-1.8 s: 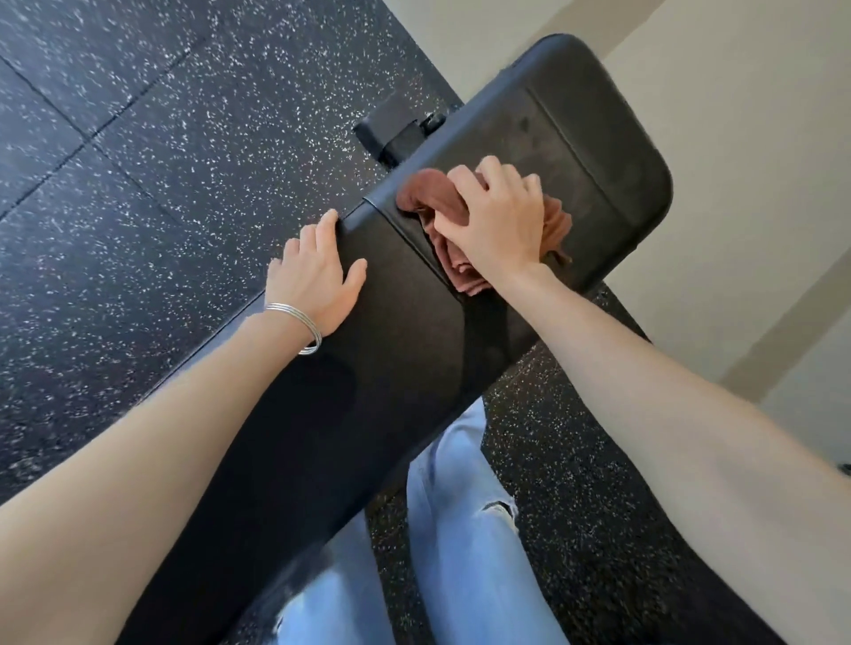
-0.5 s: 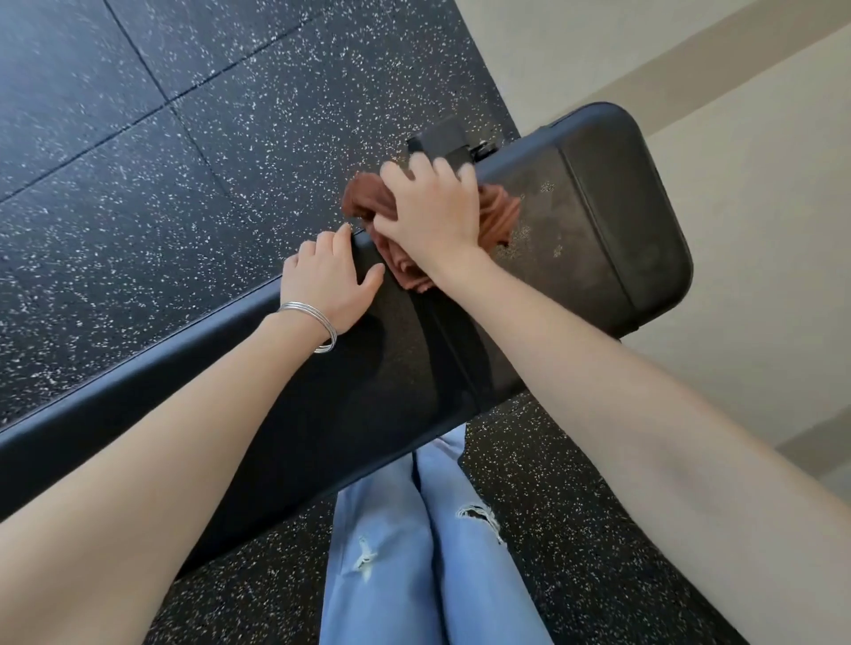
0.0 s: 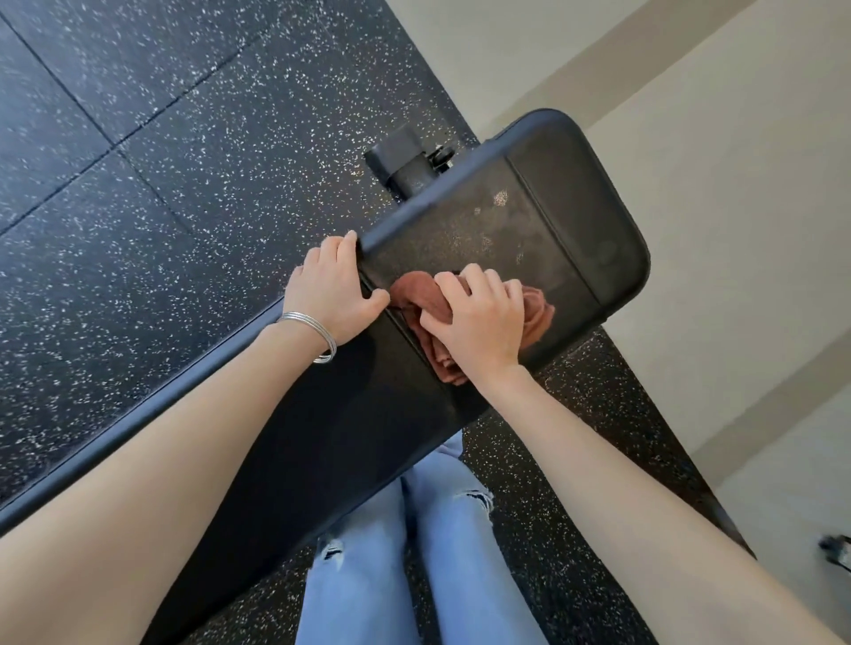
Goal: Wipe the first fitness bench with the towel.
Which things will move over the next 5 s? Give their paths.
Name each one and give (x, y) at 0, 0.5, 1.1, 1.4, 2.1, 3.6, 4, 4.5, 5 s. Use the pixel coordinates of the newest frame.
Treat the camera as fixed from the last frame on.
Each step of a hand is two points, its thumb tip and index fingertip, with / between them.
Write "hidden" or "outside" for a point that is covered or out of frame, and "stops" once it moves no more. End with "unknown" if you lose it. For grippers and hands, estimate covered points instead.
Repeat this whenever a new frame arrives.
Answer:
reddish-brown towel: (469, 321) (433, 268) (483, 202) (554, 148) (578, 190) (470, 392) (598, 314) (435, 437) (494, 381)
left hand: (381, 287)/(348, 229) (370, 275)/(359, 248) (411, 253)/(375, 209) (423, 257)/(379, 206) (441, 247)/(399, 194) (396, 308)/(369, 243) (413, 298)/(390, 235) (417, 300)/(390, 237) (406, 297)/(387, 235)
right hand: (428, 302)/(445, 284) (393, 252)/(408, 232) (435, 183)/(456, 152) (512, 124)/(526, 97) (543, 171)/(551, 150) (437, 386)/(453, 370) (591, 292)/(615, 286) (410, 436)/(430, 414) (496, 364)/(508, 357)

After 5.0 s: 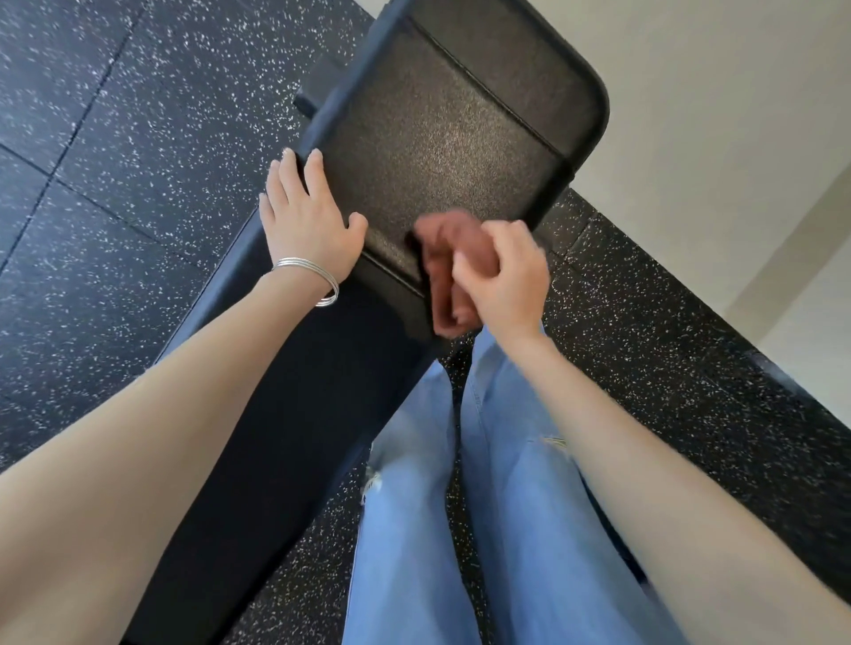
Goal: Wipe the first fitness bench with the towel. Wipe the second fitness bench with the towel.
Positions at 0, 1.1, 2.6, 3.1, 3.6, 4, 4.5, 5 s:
reddish-brown towel: (465, 270) (538, 198) (331, 276) (347, 327) (423, 398) hidden hidden hidden
left hand: (350, 212)/(308, 149) (375, 189)/(310, 152) (324, 358)/(271, 347) (336, 436)/(283, 437) (369, 529)/(320, 506) outside unknown
right hand: (460, 251)/(473, 242) (518, 187)/(537, 164) (292, 312)/(272, 278) (314, 361)/(310, 327) (413, 443)/(386, 413) unknown

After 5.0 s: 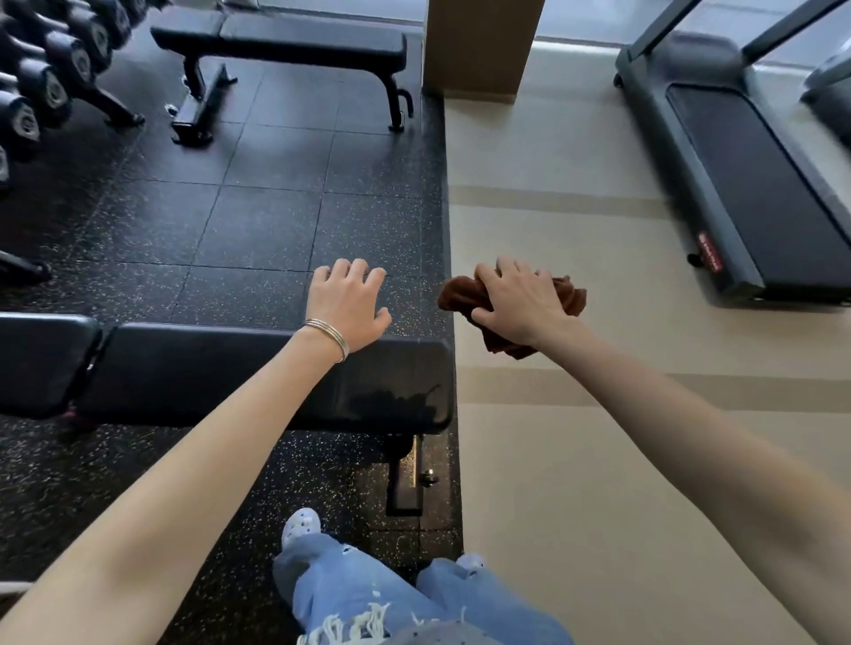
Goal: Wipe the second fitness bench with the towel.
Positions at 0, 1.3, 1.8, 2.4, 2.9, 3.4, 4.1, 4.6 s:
reddish-brown towel: (512, 310) (619, 139) (595, 82) (535, 15) outside outside outside outside
left hand: (386, 305)/(377, 268) (527, 152)/(507, 130) (526, 103)/(504, 87) (479, 16)/(464, 4) outside outside outside outside
right hand: (471, 307)/(483, 277) (595, 135)/(596, 116) (576, 84)/(570, 67) (516, 14)/(515, 2) outside outside outside outside

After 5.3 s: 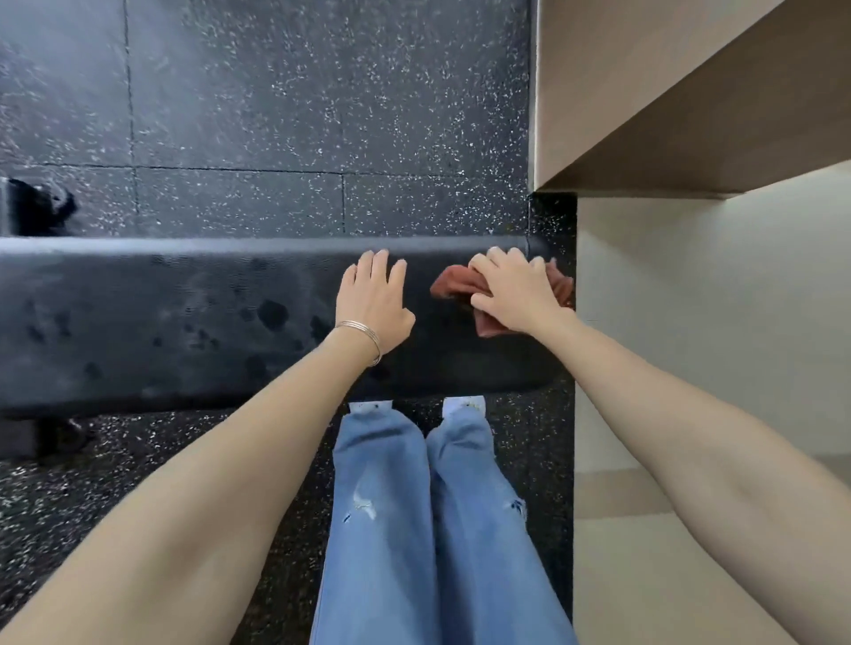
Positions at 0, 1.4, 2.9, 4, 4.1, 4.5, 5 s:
reddish-brown towel: (501, 293) (528, 356) (528, 371) (451, 365) (444, 364) (249, 371) (385, 316)
left hand: (406, 304)/(398, 255) (449, 272)/(436, 232) (450, 286)/(443, 244) (316, 420)/(271, 418) (300, 419)/(255, 419) (215, 428)/(169, 425) (263, 393)/(205, 402)
right hand: (473, 294)/(477, 267) (505, 345)/(520, 330) (502, 370)/(515, 351) (441, 393)/(426, 380) (431, 392)/(419, 378) (233, 401)/(220, 381) (374, 340)/(362, 315)

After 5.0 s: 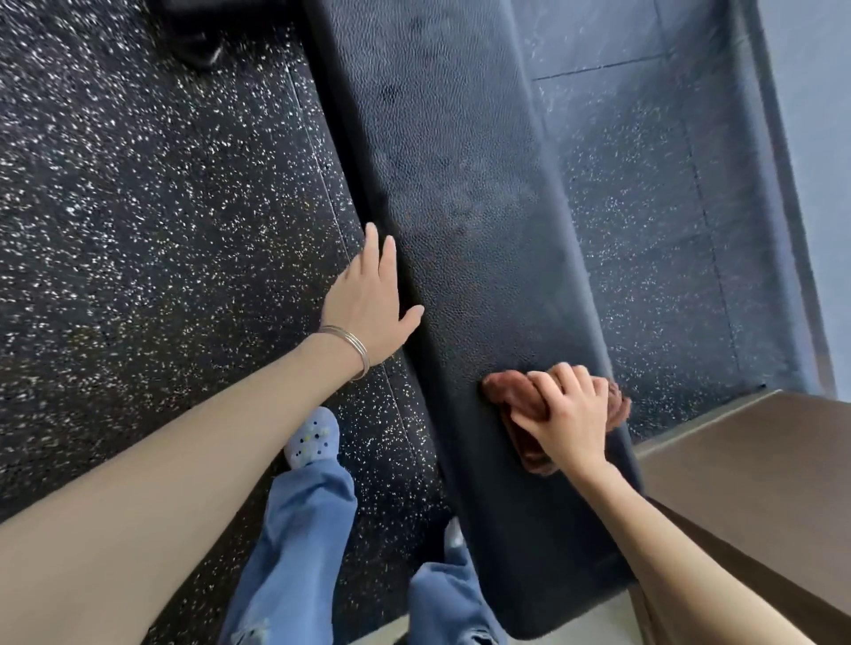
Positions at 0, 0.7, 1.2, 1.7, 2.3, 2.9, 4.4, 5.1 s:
reddish-brown towel: (552, 414) (583, 430) (541, 239) (515, 183) (533, 280) (396, 165) (466, 76) (487, 157)
left hand: (420, 299)/(386, 230) (465, 335)/(405, 291) (442, 276)/(368, 246) (423, 227)/(345, 194) (445, 296)/(369, 257) (462, 330)/(379, 283) (414, 179)/(332, 119) (395, 140)/(318, 81)
right hand: (515, 409)/(535, 383) (547, 442)/(554, 412) (510, 243)/(525, 214) (474, 180)/(498, 149) (492, 278)/(508, 260) (347, 173)/(354, 134) (423, 72)/(446, 45) (445, 134)/(476, 119)

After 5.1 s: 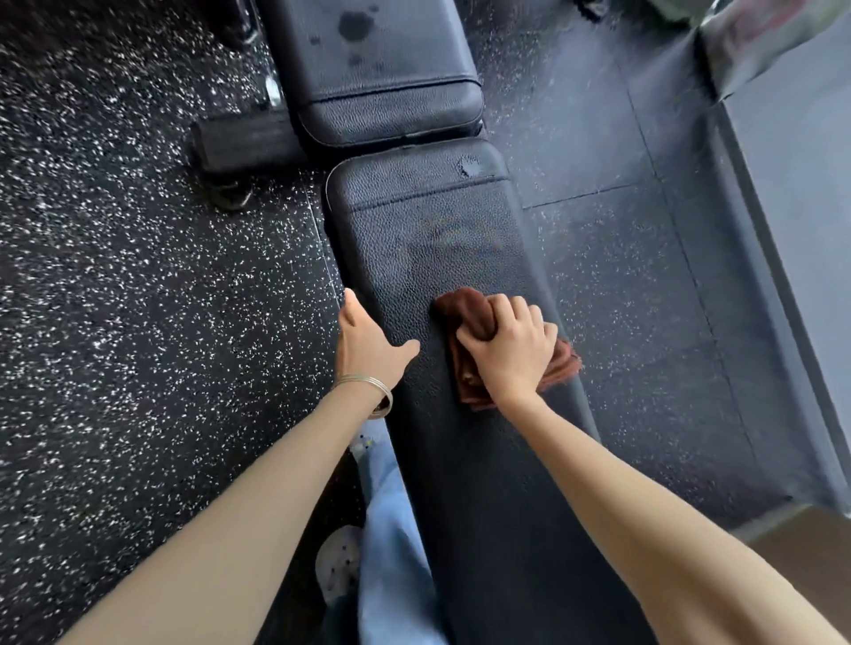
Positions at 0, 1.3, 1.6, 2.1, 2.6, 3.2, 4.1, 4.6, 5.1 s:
reddish-brown towel: (503, 347) (445, 209) (473, 198) (513, 185) (466, 193) (453, 345) (393, 315) (510, 193) (385, 207)
left hand: (415, 336)/(344, 283) (349, 125)/(383, 85) (348, 137)/(401, 106) (345, 137)/(400, 108) (367, 128)/(406, 106) (385, 166)/(447, 159) (336, 147)/(412, 131) (334, 149)/(414, 119) (357, 114)/(423, 101)
right hand: (462, 326)/(492, 311) (411, 182)/(443, 181) (451, 163)/(485, 175) (503, 142)/(534, 157) (435, 171)/(468, 166) (439, 307)/(458, 324) (403, 285)/(413, 314) (517, 144)/(550, 168) (351, 174)/(385, 183)

